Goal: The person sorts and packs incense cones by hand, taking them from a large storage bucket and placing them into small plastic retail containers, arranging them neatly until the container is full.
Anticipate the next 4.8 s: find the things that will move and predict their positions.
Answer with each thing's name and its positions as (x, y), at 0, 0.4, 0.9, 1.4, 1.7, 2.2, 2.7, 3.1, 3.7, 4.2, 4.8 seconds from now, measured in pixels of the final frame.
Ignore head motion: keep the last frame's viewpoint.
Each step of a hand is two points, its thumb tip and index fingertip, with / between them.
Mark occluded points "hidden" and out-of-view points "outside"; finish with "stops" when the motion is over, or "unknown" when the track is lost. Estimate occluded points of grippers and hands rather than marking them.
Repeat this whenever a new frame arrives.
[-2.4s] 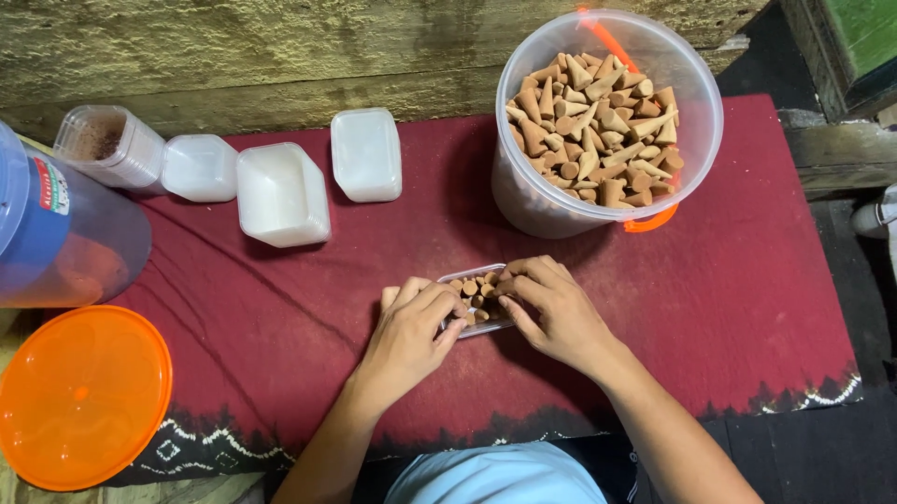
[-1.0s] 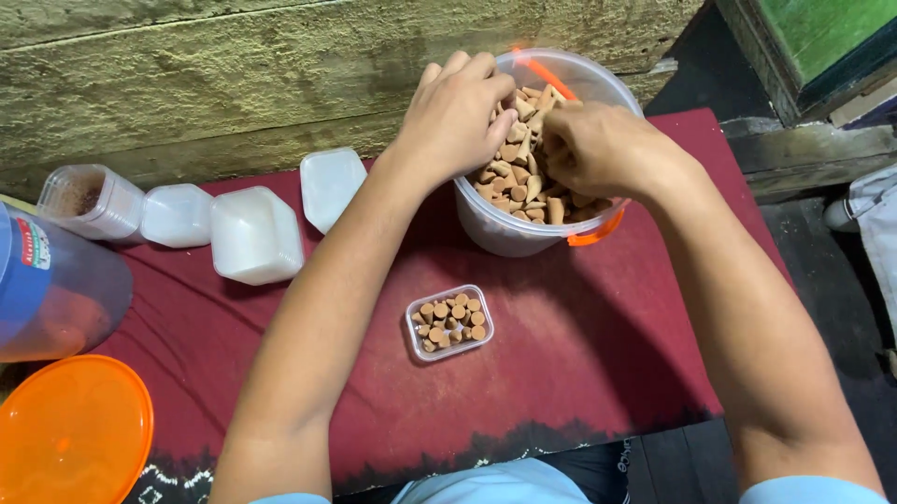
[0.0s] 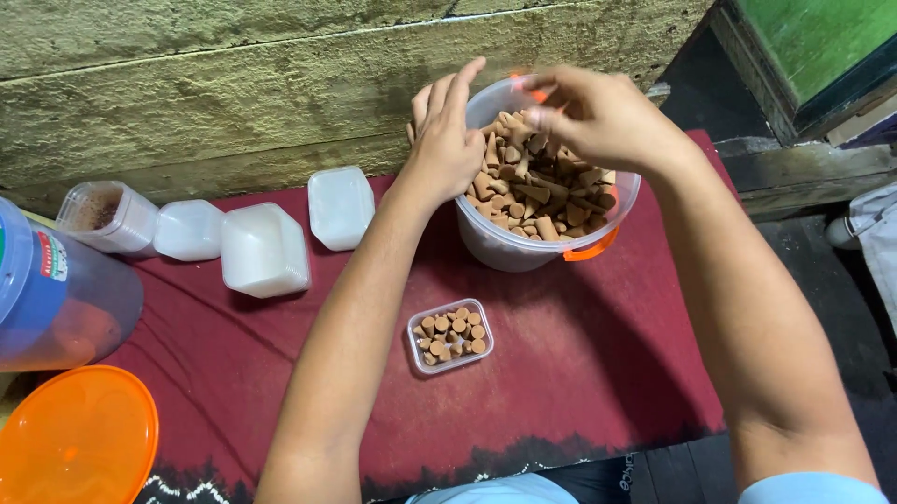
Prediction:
brown incense cone: hidden hidden (576, 89) (595, 74) (595, 73) (633, 52) (489, 327) (468, 333) hidden hidden hidden
left hand: (461, 136)/(480, 61) (460, 135)/(484, 71) (480, 123)/(504, 88) (565, 132)/(560, 122) (557, 131)/(555, 122) (441, 184)/(464, 152) (425, 354)/(426, 341) (444, 352)/(443, 348) (446, 352)/(442, 351) (428, 341)/(428, 342) (395, 282)/(403, 271)
right hand: (532, 119)/(529, 87) (584, 133)/(577, 103) (577, 102)/(578, 95) (596, 86)/(596, 77) (596, 86)/(595, 78) (627, 70)/(631, 53) (487, 340)/(483, 311) (468, 344)/(468, 334) (463, 351)/(471, 347) (471, 337)/(475, 337) (613, 208)/(612, 189)

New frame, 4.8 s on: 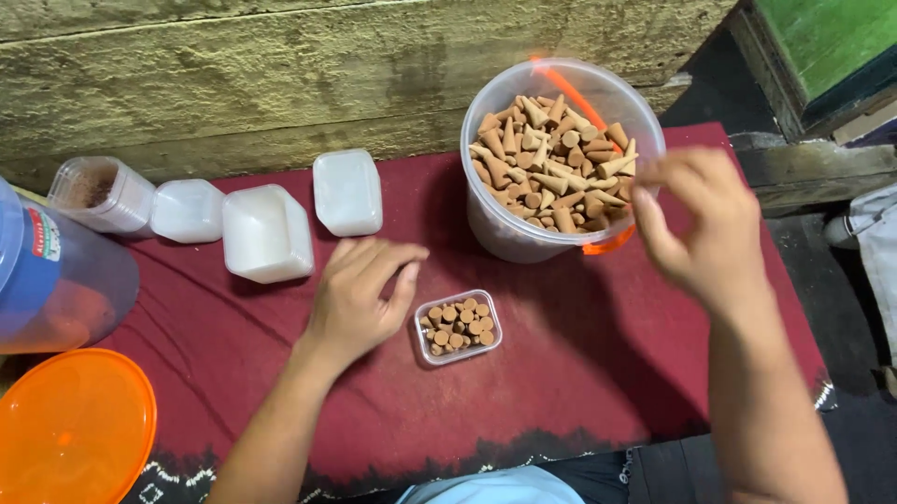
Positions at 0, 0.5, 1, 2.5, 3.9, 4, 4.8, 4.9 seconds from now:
tan incense cone: hidden hidden (622, 109) hidden (452, 303) (451, 306) hidden hidden
left hand: (412, 265)/(420, 254) (537, 184)/(543, 162) (556, 103)/(554, 102) (415, 309)/(424, 303) (430, 318)/(429, 311) (415, 310)/(418, 300) (413, 327)/(425, 295) (415, 325)/(426, 295)
right hand: (641, 198)/(642, 178) (606, 140)/(618, 122) (618, 126)/(633, 116) (452, 323)/(450, 318) (456, 311)/(455, 295) (456, 314)/(455, 293) (437, 325)/(437, 320) (435, 324)/(438, 319)

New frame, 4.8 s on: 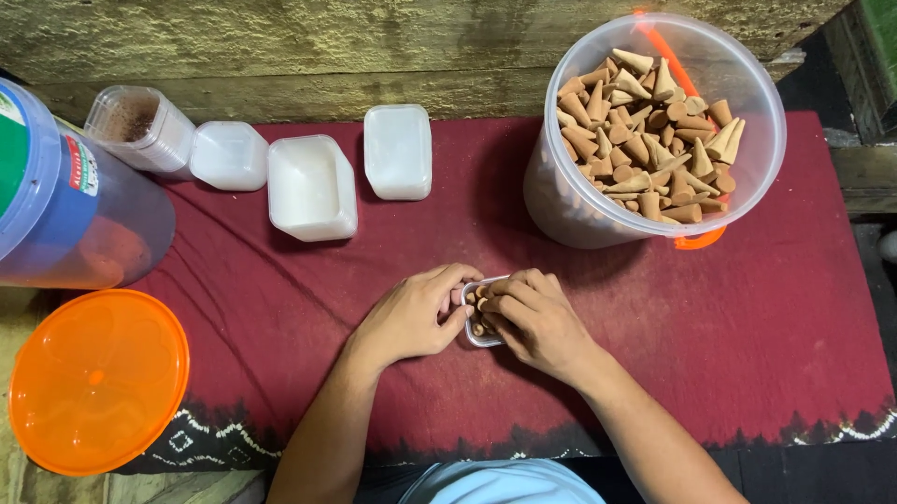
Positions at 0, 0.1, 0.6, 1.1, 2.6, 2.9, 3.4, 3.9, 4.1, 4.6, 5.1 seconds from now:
tan incense cone: hidden hidden hidden hidden hidden (708, 261) (539, 333) (532, 325) (529, 322) (510, 314) hidden
left hand: (460, 315)/(476, 282) (462, 314)/(477, 282) (462, 312)/(477, 282) (464, 310)/(477, 282) (637, 76)/(642, 70) (593, 116)/(588, 106) (492, 346)/(497, 335) (503, 350)/(493, 348) (494, 361)/(492, 341) (473, 327)/(471, 306) (465, 322)/(471, 306)
right hand: (485, 316)/(486, 311) (484, 315)/(487, 310) (480, 312)/(484, 314) (499, 307)/(490, 305) (718, 122)/(733, 90) (720, 275)/(739, 251) (542, 339)/(540, 325) (533, 340)/(522, 335) (547, 338)/(537, 319) (519, 322)/(520, 313) (486, 313)/(491, 316)

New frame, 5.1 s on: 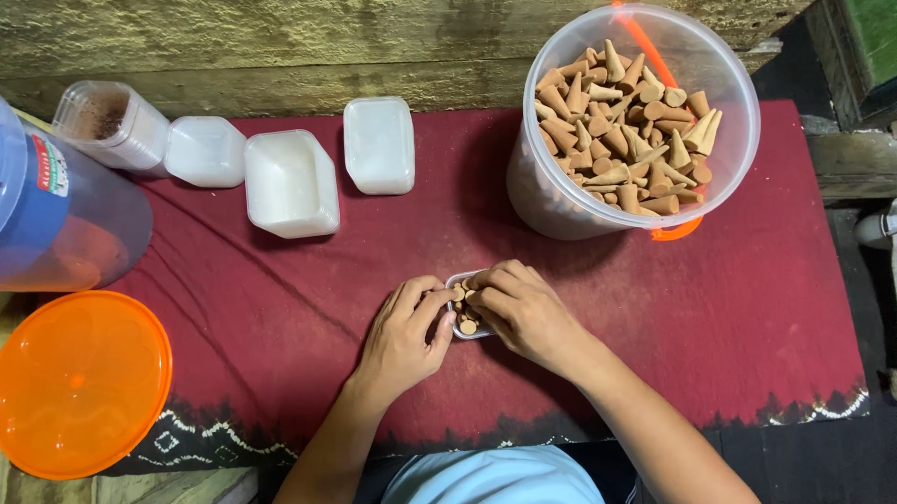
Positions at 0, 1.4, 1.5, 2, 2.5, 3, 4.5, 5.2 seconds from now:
slender pale beige incense cone: hidden hidden hidden hidden (694, 86) (715, 80) (721, 79) (702, 78)
pale beige incense cone: hidden hidden hidden hidden hidden hidden (557, 175) (501, 327)
left hand: (451, 312)/(457, 296) (457, 278)/(465, 280) (513, 215)/(519, 224) (572, 40)/(579, 57) (592, 136)/(602, 131) (631, 158)/(641, 162) (549, 173)/(564, 139) (493, 341)/(499, 331)
right hand: (472, 303)/(477, 306) (739, 183)/(738, 166) (721, 132)/(723, 106) (618, 75)/(632, 70) (719, 110)/(737, 90) (726, 102)/(750, 80) (725, 104)/(756, 84) (720, 98)/(730, 70)

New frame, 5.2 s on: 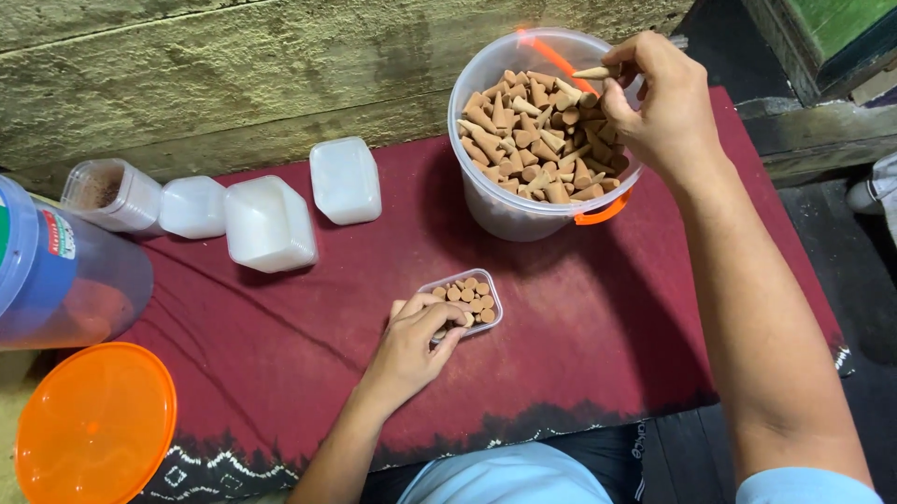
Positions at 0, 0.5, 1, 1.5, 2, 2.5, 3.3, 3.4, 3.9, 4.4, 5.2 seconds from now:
slender pale beige incense cone: (593, 73) (592, 74) (592, 75) (594, 74) (522, 206) (464, 312) (463, 315) (464, 315) hidden hidden hidden
left hand: (461, 333)/(463, 323) (453, 323)/(450, 310) (461, 327)/(466, 316) (463, 326)/(467, 320) (438, 301)/(440, 287) (435, 305)/(447, 278) (432, 309)/(450, 275) (433, 309)/(450, 274) (437, 311)/(435, 277) (432, 310)/(429, 278) (428, 306)/(432, 275)
right hand: (613, 86)/(613, 62) (612, 86)/(611, 63) (610, 84)/(612, 64) (613, 87)/(614, 65) (641, 163)/(628, 150) (474, 323)/(470, 316) (483, 314)/(473, 312) (490, 310)/(470, 312) (446, 289)/(442, 277) (437, 298)/(439, 303) (433, 301)/(438, 302)

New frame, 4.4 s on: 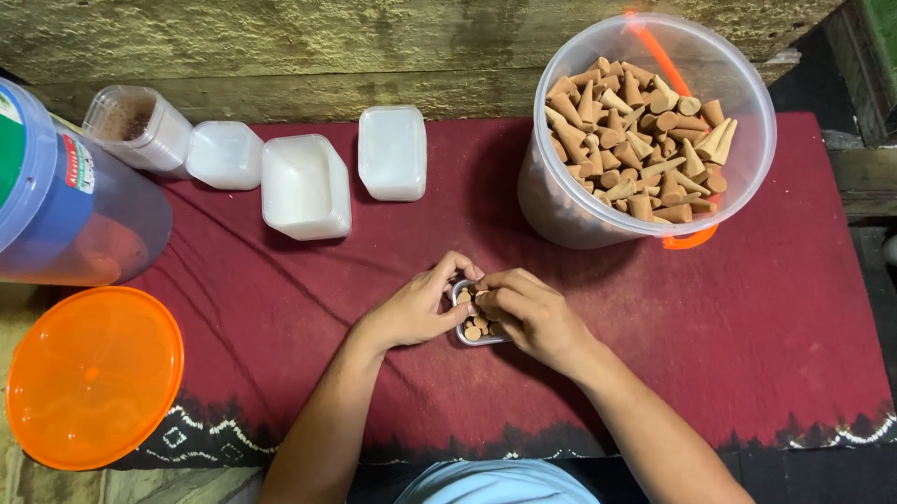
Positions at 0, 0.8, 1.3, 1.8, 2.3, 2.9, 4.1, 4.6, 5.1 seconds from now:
left hand: (470, 312)/(472, 277) (467, 309)/(476, 276) (476, 310)/(478, 293) (477, 304)/(499, 275) (475, 309)/(493, 270) (485, 318)/(494, 272) (499, 360)/(518, 339) (500, 349)/(516, 338) (494, 357)/(515, 342)
right hand: (484, 304)/(486, 310) (476, 305)/(482, 307) (523, 292)/(516, 283) (506, 318)/(496, 264) (506, 323)/(499, 253) (516, 320)/(507, 249) (531, 334)/(509, 260) (528, 337)/(505, 261) (660, 339)/(651, 296)

